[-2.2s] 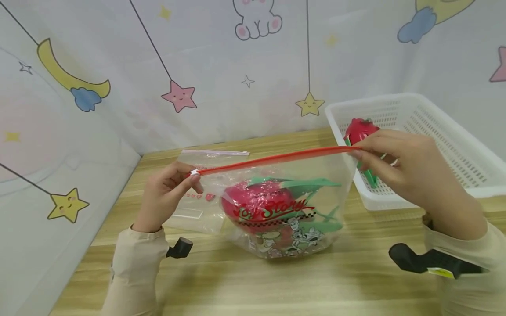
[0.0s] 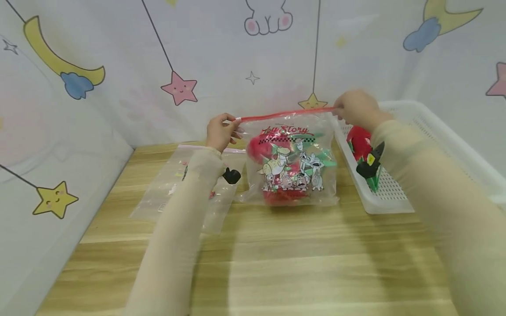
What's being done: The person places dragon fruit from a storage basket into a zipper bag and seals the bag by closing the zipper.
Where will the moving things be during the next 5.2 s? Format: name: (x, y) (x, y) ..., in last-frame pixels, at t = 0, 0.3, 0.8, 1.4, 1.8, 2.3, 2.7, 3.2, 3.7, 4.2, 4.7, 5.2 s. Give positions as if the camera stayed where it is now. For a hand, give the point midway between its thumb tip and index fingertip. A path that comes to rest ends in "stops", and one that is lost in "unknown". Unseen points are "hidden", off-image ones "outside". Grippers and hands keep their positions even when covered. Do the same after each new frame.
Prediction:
pink-zipper Berry Bunny bag: (179, 187) (179, 187) (179, 187) (179, 187) (179, 187) (179, 187) (179, 187) (179, 187) (179, 187) (189, 188) (191, 186) (194, 191)
left hand: (237, 122) (242, 130) (244, 130) (246, 132) (240, 125) (229, 114) (225, 132) (219, 164) (197, 184) (180, 186) (170, 191) (169, 197)
right hand: (327, 114) (322, 122) (322, 127) (326, 128) (324, 131) (314, 120) (299, 135) (270, 165) (235, 192) (215, 202) (215, 202) (219, 207)

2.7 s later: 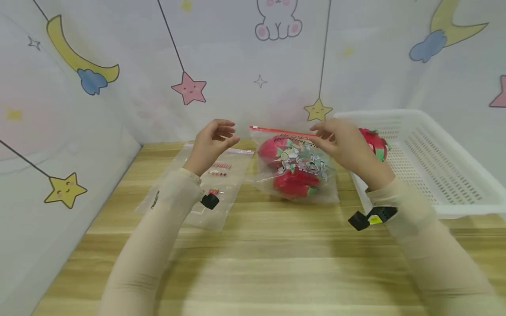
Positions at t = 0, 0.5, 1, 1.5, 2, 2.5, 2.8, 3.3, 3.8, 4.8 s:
pink-zipper Berry Bunny bag: (208, 186) (208, 186) (208, 186) (203, 182) (203, 181) (205, 186) (206, 189) (209, 194) (215, 202) (221, 216)
left hand: (233, 132) (227, 163) (204, 182) (187, 183) (177, 188) (175, 193) (178, 198) (182, 206) (186, 215) (193, 218)
right hand: (305, 137) (276, 165) (241, 191) (221, 199) (220, 200) (224, 205) (227, 207) (234, 212) (243, 221) (257, 236)

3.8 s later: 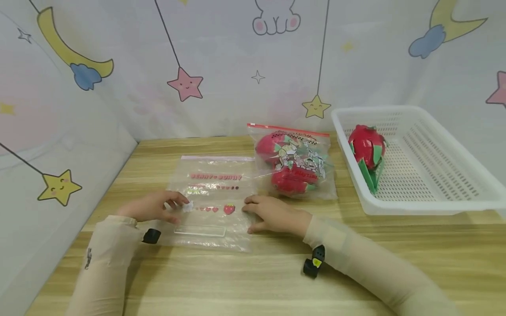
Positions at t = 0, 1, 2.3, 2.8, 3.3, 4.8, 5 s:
pink-zipper Berry Bunny bag: (210, 200) (216, 214) (227, 247) (234, 260) (242, 267) (298, 268) (303, 267)
left hand: (182, 213) (190, 215) (205, 218) (209, 223) (216, 232) (255, 235) (258, 234)
right hand: (241, 219) (254, 233) (275, 264) (280, 280) (290, 293) (340, 286) (343, 280)

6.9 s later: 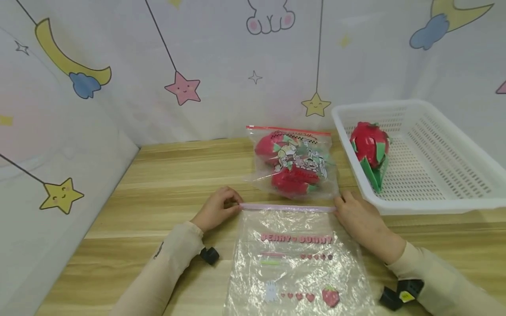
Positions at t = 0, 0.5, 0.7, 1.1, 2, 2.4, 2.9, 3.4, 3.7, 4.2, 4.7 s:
pink-zipper Berry Bunny bag: (295, 265) (285, 265) (279, 263) (280, 262) (290, 220) (288, 204) (284, 185) (282, 198) (284, 201) (282, 205) (284, 206)
left hand: (239, 205) (237, 200) (231, 197) (226, 191) (217, 157) (209, 147) (203, 143) (217, 154) (224, 155) (234, 161) (243, 168)
right hand: (331, 206) (329, 209) (327, 210) (331, 202) (354, 161) (362, 144) (371, 130) (359, 144) (352, 142) (307, 158) (291, 164)

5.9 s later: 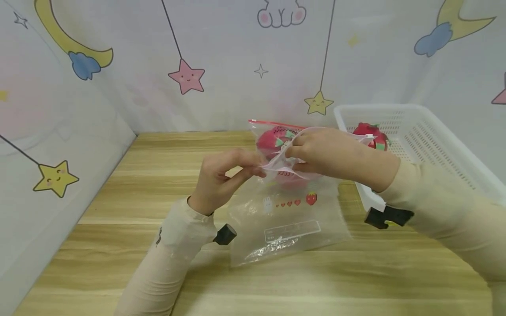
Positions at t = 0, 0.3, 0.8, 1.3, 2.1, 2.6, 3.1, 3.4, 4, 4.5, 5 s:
pink-zipper Berry Bunny bag: (290, 205) (289, 205) (290, 199) (290, 185) (294, 190) (294, 193) (297, 197) (298, 198) stops
left hand: (258, 169) (258, 169) (254, 167) (249, 163) (261, 167) (260, 172) (262, 174) (267, 180) stops
right hand: (287, 165) (287, 168) (286, 173) (289, 171) (286, 185) (286, 187) (290, 188) (288, 190) (295, 176) (313, 150) (325, 137)

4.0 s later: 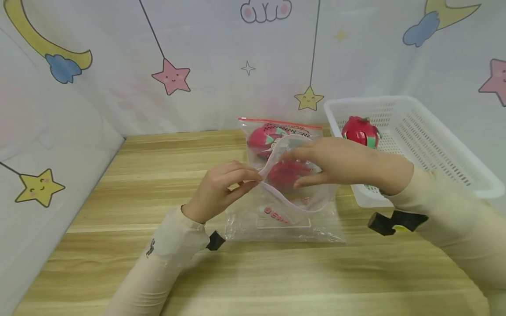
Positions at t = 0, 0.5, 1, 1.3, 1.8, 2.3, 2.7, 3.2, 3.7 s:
red dragon fruit with green leaves: (361, 136) (361, 136) (361, 136) (361, 136) (361, 136) (361, 136) (353, 151) stops
right hand: (284, 175) (301, 148) (314, 134) (321, 126) (343, 121) (353, 127) stops

